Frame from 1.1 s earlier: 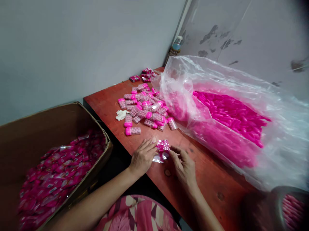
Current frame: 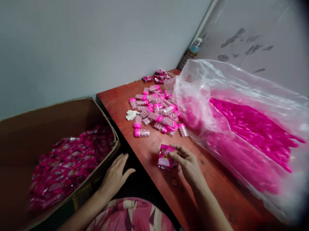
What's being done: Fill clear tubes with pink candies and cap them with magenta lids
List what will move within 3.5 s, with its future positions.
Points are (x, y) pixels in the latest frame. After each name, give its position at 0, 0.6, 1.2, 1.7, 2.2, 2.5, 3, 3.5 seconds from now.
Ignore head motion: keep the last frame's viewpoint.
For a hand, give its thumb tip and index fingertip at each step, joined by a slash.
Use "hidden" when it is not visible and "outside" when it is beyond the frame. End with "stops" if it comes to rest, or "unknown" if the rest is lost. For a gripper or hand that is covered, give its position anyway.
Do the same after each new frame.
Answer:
stack of pink label sleeves: (167, 157) (164, 157) (169, 158) (183, 156) stops
capped tube of pink candies: (183, 130) (183, 130) (183, 130) (182, 128) (172, 149) (175, 151) (175, 152) (178, 149)
left hand: (134, 169)/(130, 156) (118, 178)/(122, 175) (160, 153)/(159, 157) (159, 150)/(153, 156) (165, 146)/(163, 149) (163, 152)/(163, 158) (168, 154)/(165, 157) (159, 148)/(154, 153)
right hand: (170, 153)/(170, 148) (165, 154)/(165, 149) (165, 148)/(164, 145) (182, 131)/(182, 128) (164, 152)/(168, 151) (166, 153)/(170, 152) (167, 154)/(170, 155) (175, 148)/(172, 150)

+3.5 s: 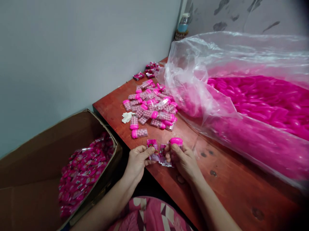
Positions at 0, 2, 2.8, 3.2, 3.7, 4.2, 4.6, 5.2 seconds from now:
capped tube of pink candies: (176, 144) hidden (158, 145) (157, 145) (160, 144) (160, 146) (160, 147) (147, 146)
pink label sleeve: (153, 149) (145, 137) (150, 134) (152, 135) (154, 134) (153, 137) (155, 141) (141, 142)
left hand: (155, 147)/(151, 153) (146, 135)/(146, 137) (157, 140)/(155, 141) (160, 142)/(159, 144) (158, 141)/(160, 143) (161, 144)/(161, 147) (163, 150)/(165, 152) (155, 154)/(156, 156)

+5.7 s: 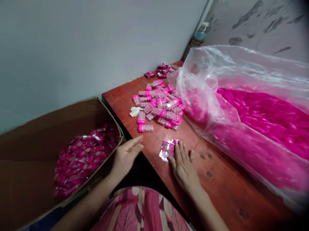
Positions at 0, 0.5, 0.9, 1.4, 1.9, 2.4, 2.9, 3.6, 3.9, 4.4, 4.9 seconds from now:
stack of pink label sleeves: (169, 150) (161, 146) (161, 149) (161, 143) stops
capped tube of pink candies: (146, 128) (146, 128) (146, 128) (143, 128) (145, 146) (146, 149) (147, 147) (149, 147) (143, 145) hidden hidden
pink label sleeve: hidden hidden (155, 146) (133, 146) (132, 135) (138, 134) (143, 133) (147, 136) (139, 134) hidden hidden
left hand: (139, 143)/(139, 134) (156, 146)/(160, 139) (153, 145)/(155, 143) (135, 141)/(135, 144) (131, 132)/(131, 134) (137, 134)/(140, 137) (148, 139)/(146, 144) (152, 143)/(152, 150) (145, 140)/(147, 146) (136, 138)/(137, 130) (157, 143)/(161, 138)
right hand: (170, 155)/(175, 143) (167, 148)/(167, 137) (157, 143)/(160, 136) (147, 129)/(144, 124) (144, 149)/(146, 150) (146, 150)/(147, 150) (148, 150)/(149, 149) (151, 149)/(152, 150) (150, 153)/(150, 146) (163, 143)/(162, 146) (167, 144)/(168, 142)

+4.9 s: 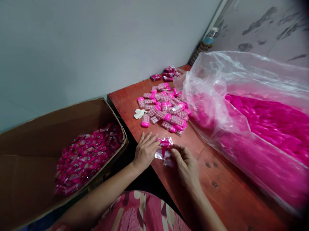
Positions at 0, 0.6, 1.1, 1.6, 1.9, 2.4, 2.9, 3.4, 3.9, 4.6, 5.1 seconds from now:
capped tube of pink candies: (145, 120) (145, 120) (143, 122) (147, 147) (148, 148) (149, 146) (149, 145) (116, 133) hidden hidden hidden
pink label sleeve: hidden (153, 147) (131, 139) (134, 132) (141, 133) (146, 132) (144, 132) (111, 130) hidden hidden hidden
capped tube of pink candies: (163, 116) (163, 116) (163, 116) (163, 116) (163, 116) (163, 116) (163, 116) (163, 116) (163, 116) (163, 116) (156, 118)
pink label sleeve: hidden hidden hidden hidden hidden hidden hidden hidden hidden (155, 147) (141, 138)
left hand: (161, 148)/(165, 142) (153, 144)/(154, 149) (132, 135)/(132, 139) (134, 131)/(135, 133) (141, 133)/(142, 137) (150, 139)/(149, 146) (150, 141)/(151, 146) (126, 138)/(133, 135) (160, 147)/(164, 143) (157, 145)/(157, 149) (140, 134)/(141, 136)
right hand: (172, 149)/(172, 147) (158, 138)/(160, 135) (146, 120)/(140, 118) (146, 149)/(146, 154) (148, 149)/(146, 152) (150, 150)/(148, 153) (152, 153)/(151, 147) (161, 143)/(161, 144) (173, 147)/(173, 149) (163, 130)/(160, 128) (158, 118)/(154, 115)

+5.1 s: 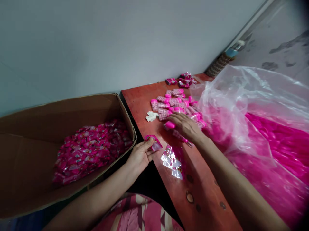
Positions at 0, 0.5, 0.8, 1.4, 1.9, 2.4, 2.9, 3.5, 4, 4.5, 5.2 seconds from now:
stack of pink label sleeves: (171, 162) (171, 162) (171, 162) (171, 162) (171, 162) (171, 162) (171, 162) (171, 162) (171, 162) (182, 164) (180, 166)
capped tube of pink candies: (171, 124) (167, 156) (167, 158) (167, 154) (166, 153) (167, 153) (164, 157) (135, 132) hidden hidden hidden
pink label sleeve: (154, 143) (159, 141) (165, 141) (164, 140) (161, 137) (165, 139) (160, 143) (126, 126) hidden hidden hidden
left hand: (154, 139)/(154, 141) (159, 139)/(159, 143) (165, 142)/(164, 150) (168, 148)/(167, 155) (167, 146)/(167, 151) (165, 145)/(168, 152) (165, 149)/(166, 156) (140, 138)/(143, 139) (171, 157)/(176, 153) (172, 156)/(174, 155) (174, 156)/(177, 149)
right hand: (173, 125)/(169, 121) (163, 159)/(161, 161) (165, 160)/(162, 163) (167, 159)/(164, 159) (169, 161)/(171, 158) (170, 163)/(172, 161) (167, 165)/(169, 162) (177, 157)/(177, 155) (195, 166)/(193, 168) (187, 165)/(184, 166) (182, 156)/(183, 151)

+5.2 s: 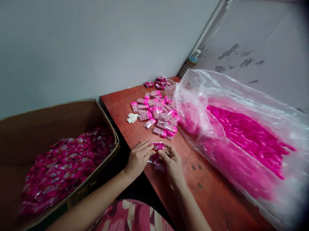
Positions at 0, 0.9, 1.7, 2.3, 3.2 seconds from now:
capped tube of pink candies: (160, 132) hidden (148, 136) (142, 148) (144, 148)
pink label sleeve: (158, 148) (136, 141) (130, 139) (136, 136) (140, 136)
left hand: (154, 151)/(156, 144) (139, 141)/(138, 144) (130, 137)/(129, 138) (137, 135)/(138, 141) (146, 143)/(145, 149)
right hand: (160, 149)/(162, 145) (155, 141)/(152, 135) (146, 139)/(150, 140) (143, 150)/(142, 149) unknown

